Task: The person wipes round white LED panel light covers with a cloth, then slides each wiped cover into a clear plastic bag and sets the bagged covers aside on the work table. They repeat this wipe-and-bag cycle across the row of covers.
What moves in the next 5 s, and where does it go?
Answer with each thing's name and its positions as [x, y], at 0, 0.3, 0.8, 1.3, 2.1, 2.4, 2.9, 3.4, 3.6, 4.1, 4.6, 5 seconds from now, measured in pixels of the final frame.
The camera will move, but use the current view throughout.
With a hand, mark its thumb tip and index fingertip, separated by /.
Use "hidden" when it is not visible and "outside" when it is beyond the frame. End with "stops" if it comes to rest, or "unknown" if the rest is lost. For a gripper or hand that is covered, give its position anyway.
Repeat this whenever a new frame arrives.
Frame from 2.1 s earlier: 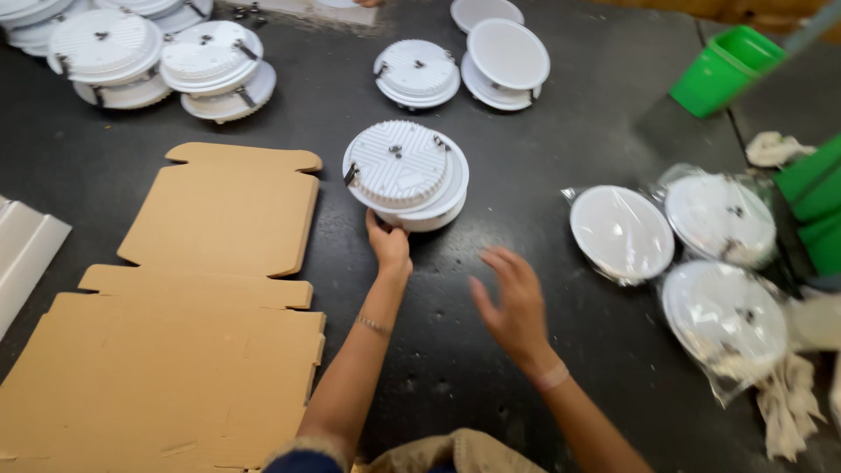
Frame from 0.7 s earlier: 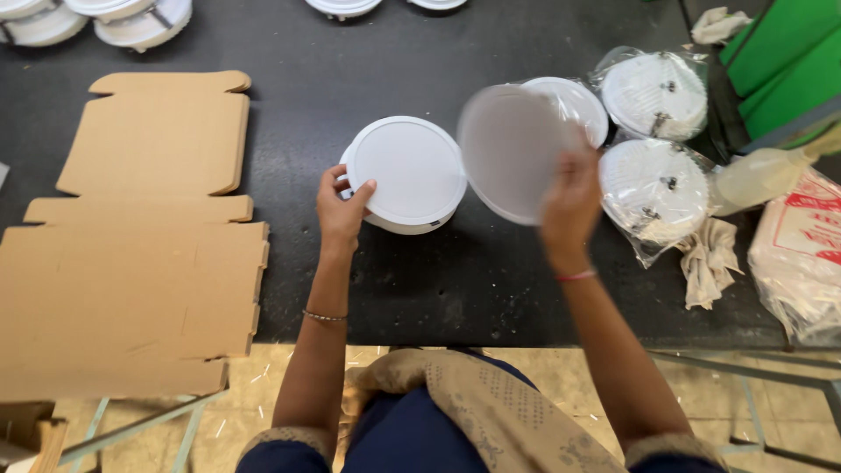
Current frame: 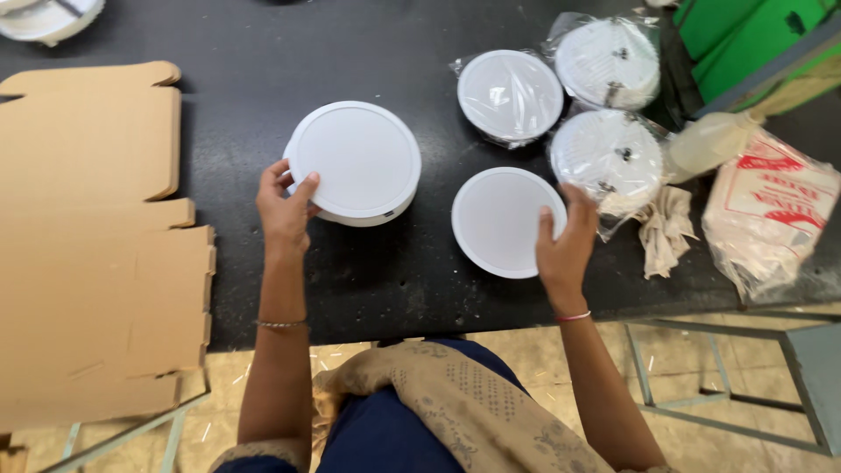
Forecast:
round white LED panel light: [353, 159] [360, 157] [366, 160] [398, 56] stops
round white LED panel light: hidden hidden hidden [368, 169] [380, 173] [411, 136] [399, 160] [407, 160] stops
round white LED panel light: hidden hidden [325, 177] [317, 164] [318, 168] [307, 182] [273, 186] [296, 190] stops
off-white wiping cloth: [666, 230] [666, 230] [666, 230] [666, 230] [666, 230] [666, 230] [666, 230] [666, 230] [667, 206] [779, 135] hidden hidden
translucent plastic bottle: [707, 143] [707, 143] [707, 143] [707, 143] [707, 143] [707, 143] [707, 143] [707, 143] [707, 143] [707, 143] [698, 150] [800, 82]
left hand: [315, 176]/[293, 161] [310, 174]/[299, 164] [344, 221]/[343, 224] [349, 217]/[350, 221] [309, 197]/[313, 201] [278, 203]/[280, 204] [251, 230]/[250, 228] [244, 250]/[231, 242] [269, 255]/[251, 247] [346, 306]/[330, 298] [374, 320]/[365, 311] [384, 316]/[377, 308]
right hand: [540, 212]/[553, 193] [413, 167]/[413, 169] [416, 161]/[410, 166] [416, 64]/[412, 67] [414, 146]/[416, 147] [432, 144]/[444, 118] [394, 209]/[391, 189] [605, 216]/[610, 206] [639, 220]/[647, 205] [776, 141]/[776, 132] [723, 119]/[723, 110] outside

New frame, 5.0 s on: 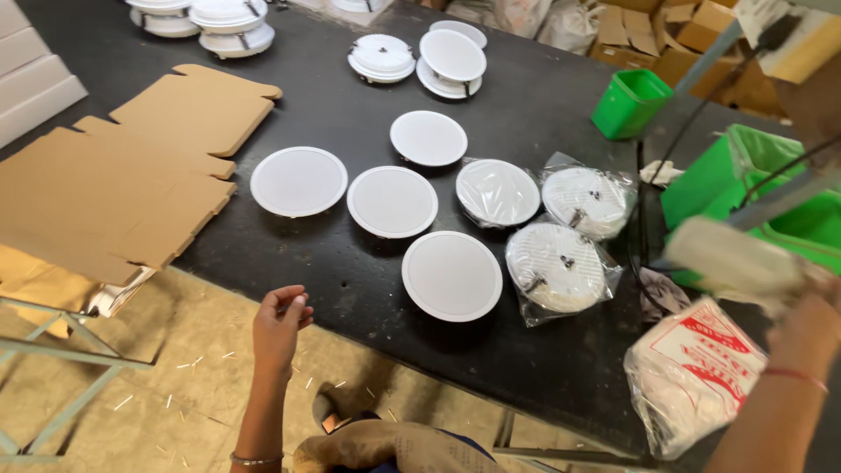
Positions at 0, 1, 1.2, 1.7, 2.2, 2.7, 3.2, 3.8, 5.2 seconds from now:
round white LED panel light: [298, 181] [298, 181] [298, 181] [287, 177] [279, 189] [273, 181] [280, 186] [285, 190] [306, 131]
off-white wiping cloth: hidden hidden hidden [316, 172] [327, 181] [273, 214] [251, 175] [265, 181] [415, 175]
translucent plastic bottle: [729, 260] hidden hidden [649, 302] stops
left hand: [302, 297]/[302, 290] [285, 300]/[287, 295] [266, 267]/[266, 260] [278, 204]/[266, 186] [261, 218]/[249, 195] [248, 212]/[253, 199] [236, 207]/[251, 198] [242, 208]/[250, 197] [359, 210]/[360, 189]
right hand: [802, 273]/[794, 256] [575, 219]/[575, 208] [557, 221]/[551, 209] [323, 178]/[327, 167] [330, 193]/[331, 172] [292, 228]/[259, 210] [273, 200]/[247, 178] [281, 198]/[259, 178] [411, 198]/[406, 169]

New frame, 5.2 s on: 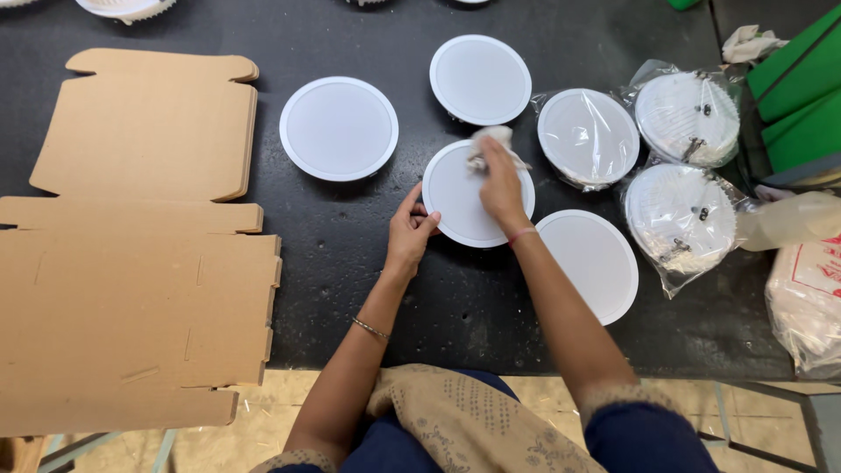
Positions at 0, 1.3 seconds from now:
round white LED panel light: [477, 193] [460, 186]
off-white wiping cloth: [493, 146] [446, 280]
left hand: [440, 213]/[424, 181] [411, 197]/[407, 179]
right hand: [492, 176]/[477, 140] [463, 300]/[441, 272]

